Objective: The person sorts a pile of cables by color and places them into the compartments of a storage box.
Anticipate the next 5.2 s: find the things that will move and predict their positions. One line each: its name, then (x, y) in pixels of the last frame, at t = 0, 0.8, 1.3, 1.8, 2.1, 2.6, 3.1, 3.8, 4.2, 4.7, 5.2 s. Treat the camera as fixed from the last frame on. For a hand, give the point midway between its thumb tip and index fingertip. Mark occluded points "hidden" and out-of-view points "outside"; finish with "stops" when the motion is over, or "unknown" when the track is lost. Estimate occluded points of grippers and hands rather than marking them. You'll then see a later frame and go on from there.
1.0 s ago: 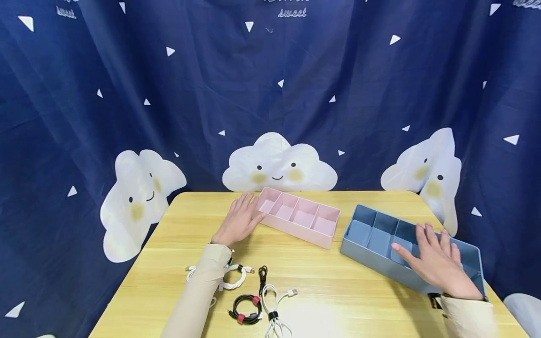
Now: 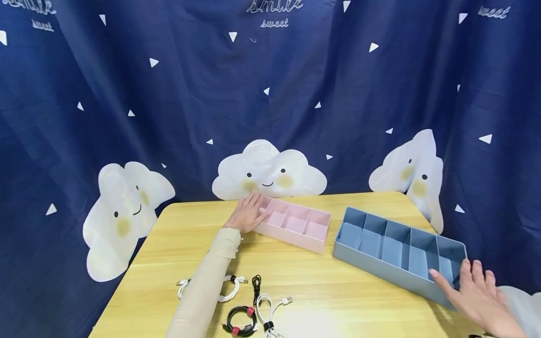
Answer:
pink four-compartment storage box: (287, 223) (288, 222) (287, 222) (286, 222) (283, 223) (279, 224) (277, 224) (269, 226) (263, 228) (259, 229) (254, 230)
blue five-compartment storage box: (399, 256) (400, 253) (399, 251) (398, 250) (394, 249) (385, 245) (373, 242) (363, 238) (357, 235) (350, 233) (345, 232)
right hand: (455, 270) (451, 266) (451, 264) (449, 261) (444, 258) (433, 253) (420, 247) (406, 241) (399, 237) (391, 233) (384, 230)

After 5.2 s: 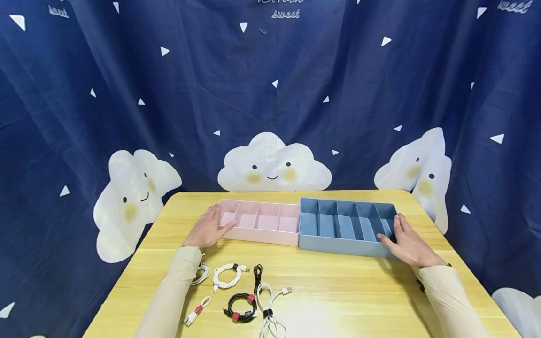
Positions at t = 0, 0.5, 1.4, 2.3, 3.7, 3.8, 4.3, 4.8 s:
pink four-compartment storage box: (258, 222) (250, 224) (238, 227) stops
blue five-compartment storage box: (348, 227) (341, 226) (328, 225) stops
left hand: (224, 214) (216, 217) (203, 222) stops
right hand: (387, 227) (378, 224) (365, 222) (363, 219) (366, 215) (366, 215) unknown

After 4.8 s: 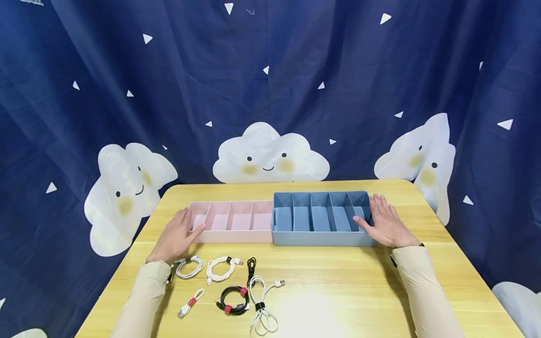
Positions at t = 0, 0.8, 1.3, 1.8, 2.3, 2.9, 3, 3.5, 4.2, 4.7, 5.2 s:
left hand: (193, 218) (182, 241) (180, 254) (181, 263) (181, 266) (182, 270) (182, 271) (183, 273) (188, 272) stops

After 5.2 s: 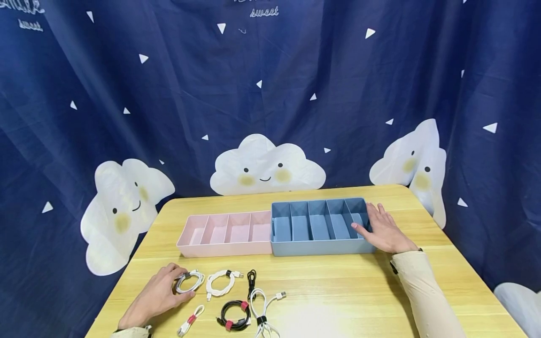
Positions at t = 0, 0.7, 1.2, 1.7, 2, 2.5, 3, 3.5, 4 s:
coiled white cable with gray strap: (189, 282) (189, 280) (189, 280) (190, 278) (191, 277) (193, 276) (196, 274) (198, 272) (200, 271)
left hand: (190, 286) (190, 285) (189, 284) (190, 281) (192, 280) (193, 279) (195, 278) (198, 275) (200, 274)

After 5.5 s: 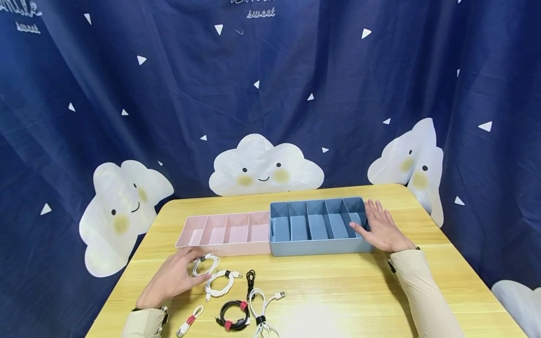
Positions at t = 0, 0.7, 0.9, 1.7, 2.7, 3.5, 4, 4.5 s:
coiled white cable with gray strap: (205, 266) (212, 258) (214, 257) (222, 246) (230, 238) (238, 235) (244, 233) (249, 231)
left hand: (206, 267) (212, 261) (214, 261) (219, 251) (230, 241) (238, 238) (245, 233) (249, 232)

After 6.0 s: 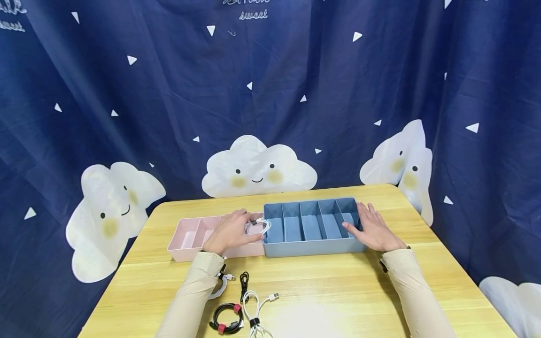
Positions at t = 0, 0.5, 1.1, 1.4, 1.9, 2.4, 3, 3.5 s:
coiled white cable with gray strap: (258, 227) (261, 227) (265, 226) (267, 225) (269, 225) stops

